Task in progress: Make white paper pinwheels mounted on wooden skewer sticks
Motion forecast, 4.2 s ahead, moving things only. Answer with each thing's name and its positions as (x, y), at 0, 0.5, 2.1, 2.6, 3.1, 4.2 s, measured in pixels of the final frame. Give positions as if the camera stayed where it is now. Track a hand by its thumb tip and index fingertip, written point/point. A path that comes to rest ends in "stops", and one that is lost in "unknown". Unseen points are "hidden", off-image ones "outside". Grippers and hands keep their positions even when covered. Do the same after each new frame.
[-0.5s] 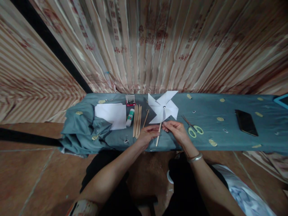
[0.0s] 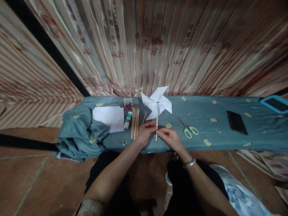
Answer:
white paper pinwheel on a stick: (158, 105) (162, 103) (210, 100) (210, 101) stops
left hand: (159, 128)/(156, 123) (164, 127)/(161, 122) (161, 136)/(166, 136) (161, 136)/(166, 136) (161, 136)/(166, 136) (134, 128)/(136, 130)
right hand: (156, 132)/(156, 135) (159, 133)/(160, 135) (216, 118)/(219, 121) unknown

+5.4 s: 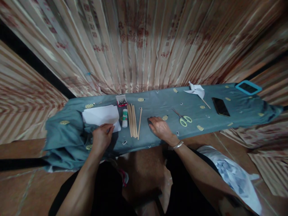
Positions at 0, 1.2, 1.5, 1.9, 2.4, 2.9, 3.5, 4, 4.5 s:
square white paper sheet: (103, 116) (160, 124) (161, 122) (160, 120) (156, 121) (162, 123) (162, 121) (161, 119) (159, 120)
single wooden skewer: (140, 123) (140, 123) (140, 123) (140, 123) (131, 118) (127, 122) stops
left hand: (113, 126)/(115, 127) (156, 138)/(159, 137) (158, 135)/(159, 134) (158, 131)/(157, 128) (139, 129)/(139, 117) (150, 130)/(152, 130) (159, 131)/(159, 122) (156, 132)/(159, 124) (161, 141)/(161, 127)
right hand: (150, 124)/(148, 121) (173, 119)/(175, 109) (174, 119)/(171, 115) (165, 130)/(159, 128) (165, 129)/(159, 130) (180, 123)/(172, 115) (168, 125)/(166, 125) (165, 116)/(164, 116) (164, 116)/(164, 116)

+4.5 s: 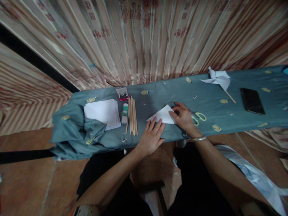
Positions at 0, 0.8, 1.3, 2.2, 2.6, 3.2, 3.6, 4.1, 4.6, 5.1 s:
square white paper sheet: (164, 116) (163, 116) (163, 115) (167, 116) (168, 116) (168, 116) (168, 117) (164, 115) (163, 116) (170, 110)
left hand: (164, 140)/(165, 125) (164, 140)/(164, 125) (165, 141)/(164, 125) (163, 139)/(164, 125) (164, 138)/(164, 125) (162, 140)/(164, 125) (159, 140)/(163, 126) (153, 141)/(158, 127) (153, 141)/(157, 127) (157, 132)/(164, 119)
right hand: (170, 112)/(170, 111) (170, 111)/(170, 111) (165, 117)/(170, 106) (183, 124)/(187, 113) (183, 127)/(176, 117) (172, 132)/(165, 124) (189, 134)/(183, 127) (188, 127)/(186, 118) (176, 117)/(175, 117) (176, 125)/(174, 125)

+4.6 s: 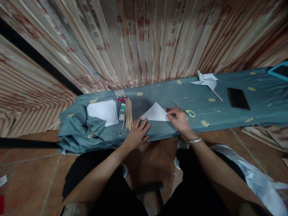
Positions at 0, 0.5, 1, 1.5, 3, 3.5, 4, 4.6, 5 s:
square white paper sheet: (156, 113) (160, 107) (151, 113) (161, 116) (159, 119) stops
left hand: (147, 136)/(151, 124) (149, 127)/(154, 114) (150, 121)/(154, 117) (153, 125)/(157, 125) (151, 124)/(153, 116) (160, 136)/(162, 124) (160, 137)/(162, 124) stops
right hand: (168, 115)/(167, 115) (166, 119)/(164, 120) (165, 124)/(157, 119) (175, 122)/(165, 114) (167, 119)/(166, 117) (167, 118)/(166, 118) (167, 118)/(166, 117) (166, 117)/(165, 117) (165, 120)/(166, 113)

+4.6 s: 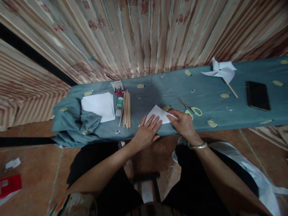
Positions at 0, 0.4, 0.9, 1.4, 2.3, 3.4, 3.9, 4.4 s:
square white paper sheet: (158, 115) (159, 116) (159, 115) (159, 116) (156, 119) (153, 119) (152, 105) (150, 111)
left hand: (159, 136)/(161, 122) (159, 137)/(161, 123) (158, 137)/(162, 123) (157, 136)/(162, 123) (137, 141)/(141, 129) (142, 131)/(142, 117) (126, 110)/(132, 106) (141, 116)/(139, 115)
right hand: (168, 115)/(167, 114) (166, 118)/(168, 110) (165, 122)/(168, 110) (178, 124)/(175, 113) (171, 128)/(164, 125) (159, 117)/(157, 112) (166, 114)/(163, 112) (168, 112)/(168, 101)

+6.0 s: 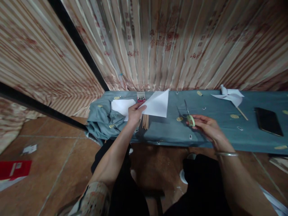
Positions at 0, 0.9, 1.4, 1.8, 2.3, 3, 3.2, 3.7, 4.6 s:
square white paper sheet: (156, 104) (154, 99) (160, 102) (163, 104) (166, 103) (173, 104) (171, 105) (168, 106) (169, 106)
green-handled scissors: (189, 117) (173, 129) (176, 128) (176, 129) (182, 130) (187, 130) (184, 132) (182, 131) (181, 130)
left hand: (148, 106)/(146, 103) (146, 103)/(143, 101) (151, 104)/(149, 103) (154, 106)/(152, 105) (156, 104)/(154, 103) (163, 106)/(160, 104) (160, 106)/(157, 104) stops
right hand: (189, 121)/(189, 117) (172, 133)/(165, 127) (175, 133)/(168, 128) (176, 133)/(169, 128) (181, 134)/(173, 128) (188, 134)/(178, 128) (185, 136)/(176, 129) (181, 135)/(173, 129) (181, 134)/(173, 129)

